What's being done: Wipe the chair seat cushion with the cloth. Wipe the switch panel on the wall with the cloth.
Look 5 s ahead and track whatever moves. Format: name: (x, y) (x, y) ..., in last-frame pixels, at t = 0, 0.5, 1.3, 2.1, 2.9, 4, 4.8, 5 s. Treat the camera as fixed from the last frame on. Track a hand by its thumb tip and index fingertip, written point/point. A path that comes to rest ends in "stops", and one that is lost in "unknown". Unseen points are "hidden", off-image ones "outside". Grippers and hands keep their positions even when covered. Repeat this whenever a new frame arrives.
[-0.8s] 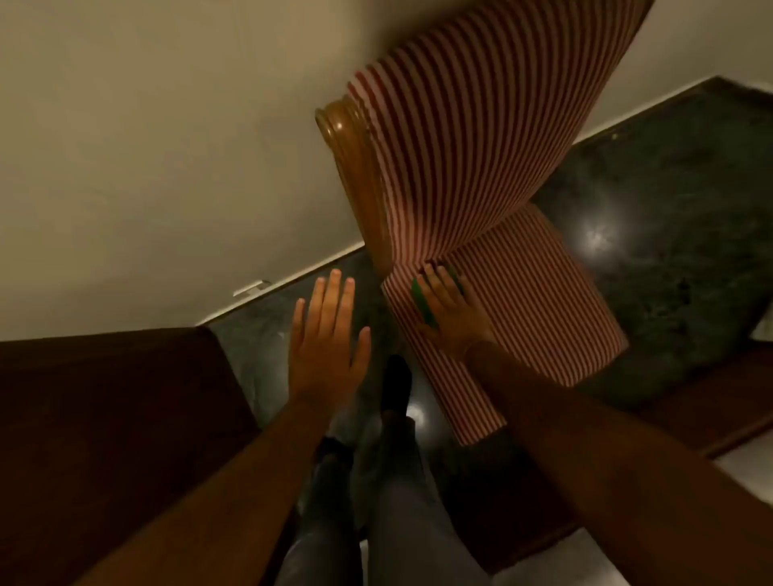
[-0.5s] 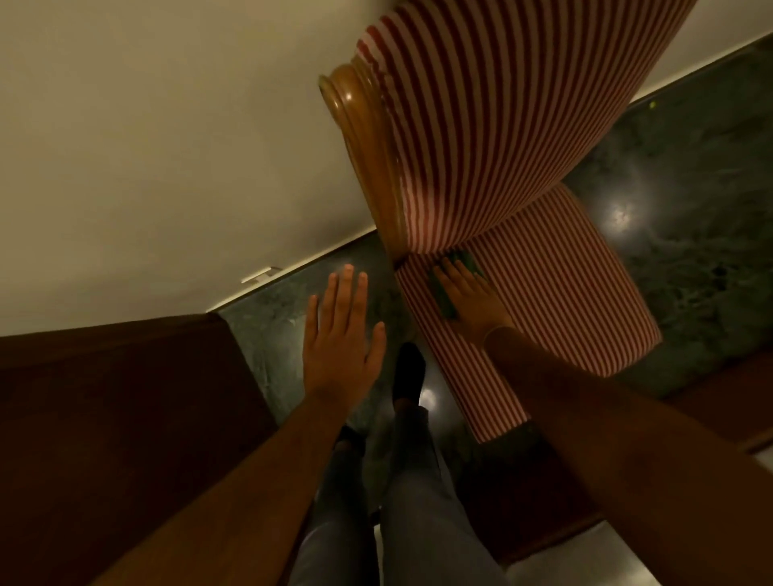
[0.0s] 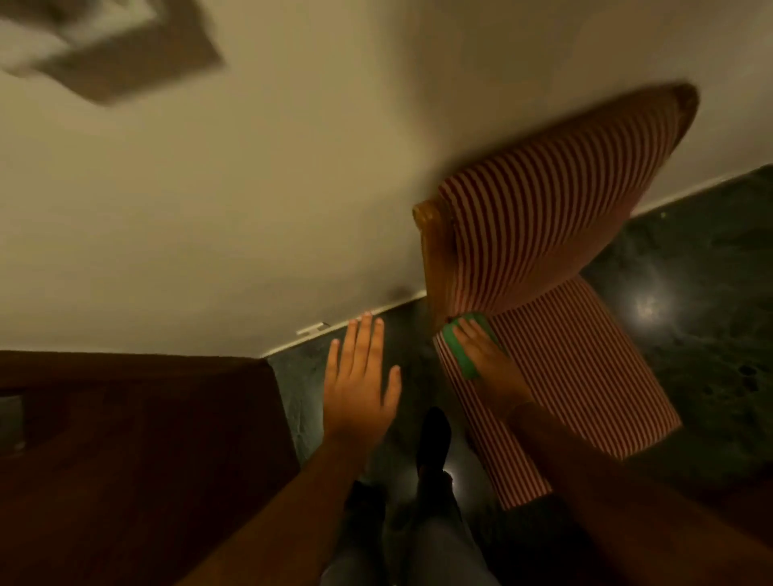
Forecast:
green cloth: (466, 343) (318, 228) hidden outside outside outside outside outside
left hand: (391, 364)/(370, 320) (137, 336)/outside unknown
right hand: (473, 362)/(457, 327) (344, 303)/(282, 181) unknown

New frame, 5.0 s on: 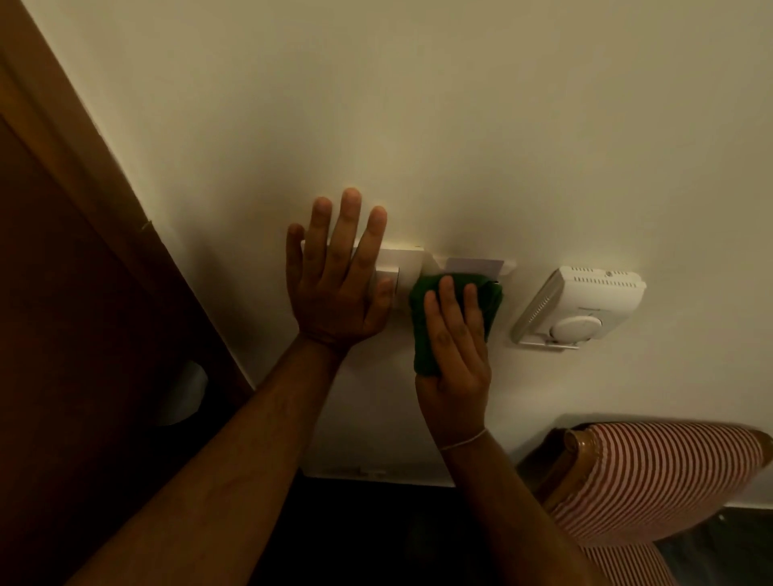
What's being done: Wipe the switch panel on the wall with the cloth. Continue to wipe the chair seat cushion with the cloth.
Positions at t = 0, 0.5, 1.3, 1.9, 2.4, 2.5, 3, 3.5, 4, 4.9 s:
green cloth: (453, 318) (445, 322) (424, 335) (436, 320) (469, 325) (435, 321) (491, 325) (604, 447) (613, 558) (575, 583)
left hand: (380, 271)/(366, 206) (379, 271)/(365, 204) (380, 270)/(367, 204) (379, 272)/(367, 205) (377, 272)/(367, 206) (377, 271)/(367, 206) (374, 266)/(363, 199) (465, 445)/(443, 383) (531, 552)/(511, 499) (530, 579)/(512, 532)
right hand: (434, 326)/(443, 294) (427, 331)/(432, 298) (408, 342)/(411, 308) (412, 325)/(427, 292) (442, 329)/(468, 300) (412, 326)/(426, 294) (473, 330)/(501, 299) (587, 462)/(597, 421) (603, 571)/(596, 535) outside/(564, 558)

